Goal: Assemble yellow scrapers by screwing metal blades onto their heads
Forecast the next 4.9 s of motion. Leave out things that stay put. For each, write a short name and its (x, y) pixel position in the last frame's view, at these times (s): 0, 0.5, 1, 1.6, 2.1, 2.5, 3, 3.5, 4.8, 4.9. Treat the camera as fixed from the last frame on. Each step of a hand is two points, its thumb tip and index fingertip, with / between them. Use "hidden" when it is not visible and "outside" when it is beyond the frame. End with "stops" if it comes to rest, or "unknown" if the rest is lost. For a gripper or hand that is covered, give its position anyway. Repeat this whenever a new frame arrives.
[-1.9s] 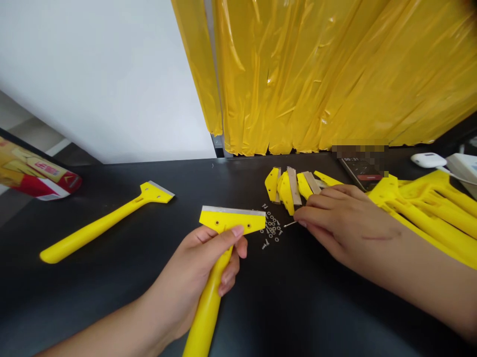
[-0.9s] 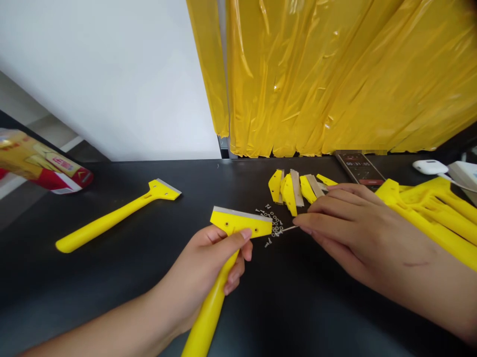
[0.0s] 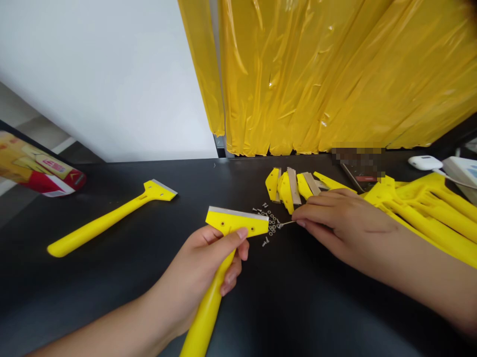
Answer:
yellow scraper with metal blade: (221, 271) (221, 271) (222, 272) (222, 270) (222, 271) (221, 271) (222, 274) (229, 284) stops
small screwdriver with dark red handle: (297, 221) (296, 224) (293, 247) (290, 242) (288, 241) (292, 243) (295, 239) (302, 255) stops
small silver screw: hidden hidden hidden hidden hidden hidden (274, 231) (268, 247) stops
left hand: (250, 227)/(245, 257) (249, 228)/(245, 259) (250, 227)/(245, 258) (249, 227)/(246, 258) (249, 228)/(246, 258) (249, 227)/(245, 257) (248, 228)/(247, 258) (258, 242)/(258, 276) (261, 242)/(262, 281) (261, 243)/(262, 281)
right hand: (302, 222)/(292, 225) (300, 224)/(292, 229) (300, 247)/(307, 260) (295, 242)/(301, 254) (293, 243)/(299, 253) (297, 244)/(305, 255) (295, 242)/(299, 253) (291, 256)/(289, 271) stops

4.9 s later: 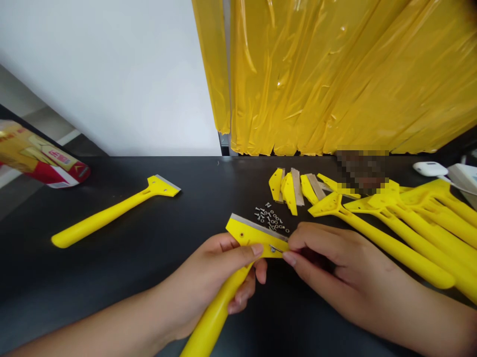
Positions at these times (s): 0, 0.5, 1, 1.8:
small screwdriver with dark red handle: (306, 255) (316, 236) (328, 212) hidden
left hand: (266, 241)/(265, 279) (264, 240)/(262, 273) (261, 236)/(259, 269) (262, 240)/(261, 275)
right hand: (292, 256)/(295, 271) (301, 236)/(297, 241) (322, 217)/(298, 201) unknown

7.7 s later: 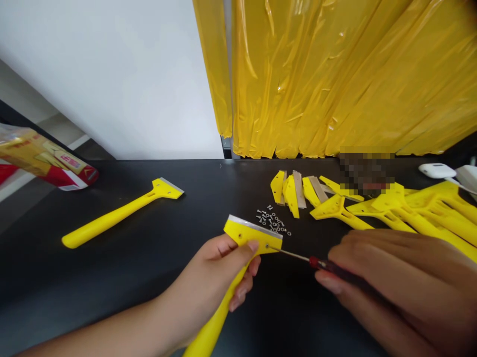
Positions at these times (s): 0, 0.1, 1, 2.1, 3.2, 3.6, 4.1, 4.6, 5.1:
yellow scraper with metal blade: (233, 284) (233, 272) (229, 259) (261, 308) (268, 316) (265, 306) (269, 322) (284, 347) (286, 344)
small screwdriver with dark red handle: (332, 269) (329, 266) (315, 252) (319, 237) (313, 254) (312, 253) (317, 267) (325, 278) (324, 276)
small silver screw: (268, 246) (262, 236) (261, 220) (314, 300) (312, 321) (308, 309) (316, 332) hidden hidden
left hand: (261, 242)/(253, 269) (247, 230)/(253, 257) (240, 216)/(249, 224) (289, 284)/(299, 303) (301, 298)/(295, 317) (293, 287)/(291, 307) (300, 303)/(297, 326) (306, 340)/(305, 356) (307, 337)/(307, 353)

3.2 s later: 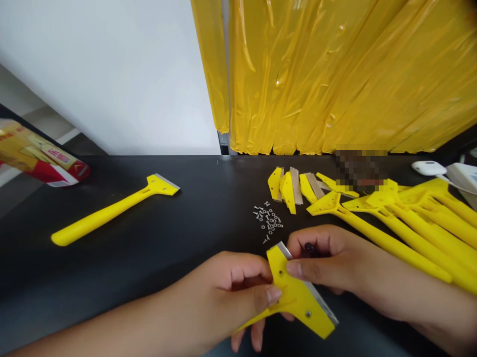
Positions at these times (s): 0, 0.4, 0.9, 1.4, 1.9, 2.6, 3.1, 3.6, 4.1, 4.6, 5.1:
yellow scraper with metal blade: (265, 310) (262, 301) (265, 317) (280, 341) (282, 338) (281, 335) (258, 292) (259, 295) (258, 292) (258, 290) (256, 295)
small screwdriver with dark red handle: (309, 249) (308, 248) (313, 262) (321, 273) (320, 270) (317, 263) (305, 241) (305, 247) (304, 244) (305, 244) (303, 249)
small silver screw: (308, 314) (304, 303) (311, 325) hidden hidden hidden (305, 291) (304, 287) (303, 283) (301, 281) (300, 287)
left hand: (297, 293)/(291, 311) (289, 282)/(287, 302) (296, 297)/(292, 320) (302, 333)/(301, 349) (303, 330)/(303, 346) (306, 326)/(303, 344) (280, 264)/(277, 274) (277, 256)/(279, 266) (277, 253)/(285, 267) (277, 255)/(272, 226) (279, 255)/(266, 218)
right hand: (280, 272)/(298, 279) (279, 267)/(279, 276) (282, 284)/(295, 286) (285, 309)/(291, 303) (281, 304)/(294, 301) (286, 285)/(294, 291) (276, 252)/(297, 268) (278, 249)/(294, 269) (278, 246)/(292, 266) (278, 245)/(292, 264) (276, 252)/(292, 269)

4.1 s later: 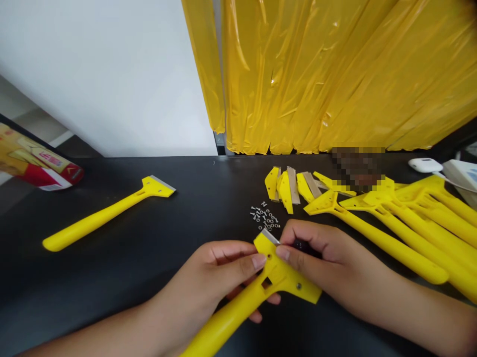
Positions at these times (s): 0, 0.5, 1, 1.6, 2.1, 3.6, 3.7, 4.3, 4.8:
yellow scraper with metal blade: (253, 296) (254, 293) (252, 299) (253, 296) (260, 299) (225, 257) (225, 257) (227, 259) (238, 273)
small screwdriver with dark red handle: (300, 245) (301, 245) (299, 250) (300, 247) (305, 247) (314, 244) (314, 244) (344, 248) (341, 253)
small silver screw: (299, 286) (298, 283) (296, 289) (297, 284) (305, 284) (264, 223) (263, 222) (265, 227) (280, 250)
small silver screw: hidden hidden hidden hidden hidden hidden hidden (266, 241) (253, 232)
left hand: (273, 255)/(281, 269) (272, 257)/(268, 227) (275, 257)/(262, 219) (270, 256)/(261, 231) (274, 270)/(276, 266) (238, 217)/(235, 224) (238, 216)/(235, 224) (239, 214)/(246, 220) (251, 228)/(259, 239)
right hand: (274, 247)/(289, 268) (274, 247)/(289, 266) (272, 254)/(288, 271) (274, 249)/(290, 268) (277, 247)/(293, 266) (295, 245)/(294, 250) (296, 246)/(294, 251) (339, 250)/(330, 248) (351, 270)/(329, 253)

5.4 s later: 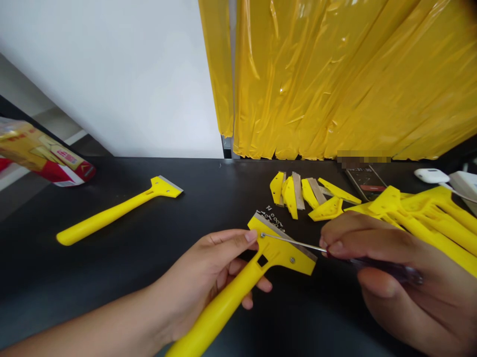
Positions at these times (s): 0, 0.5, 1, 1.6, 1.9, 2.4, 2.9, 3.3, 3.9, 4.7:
yellow scraper with metal blade: (247, 279) (246, 278) (246, 278) (248, 278) (239, 246) (218, 220) (220, 220) (220, 221) (221, 222) (224, 228)
small screwdriver with dark red handle: (350, 259) (351, 261) (351, 260) (354, 286) (337, 279) (298, 240) (293, 244) (291, 240) (290, 240) (306, 242)
small silver screw: (263, 235) (263, 235) (263, 235) (265, 242) (253, 222) (242, 205) (243, 205) (245, 207) (245, 208) (247, 212)
left hand: (261, 233)/(270, 246) (261, 232)/(268, 246) (260, 232)/(267, 246) (266, 239)/(275, 247) (252, 228)/(258, 242) (234, 217)/(244, 211) (234, 218)/(245, 205) (234, 220)/(246, 204) (234, 222)/(248, 207) (237, 225)/(250, 210)
right hand: (364, 271)/(335, 255) (366, 282)/(336, 261) (361, 276)/(334, 258) (346, 313)/(326, 286) (328, 281)/(314, 266) (292, 241)/(288, 248) (287, 239)/(282, 250) (287, 236)/(278, 253) (289, 244)/(284, 257) (298, 246)/(298, 255)

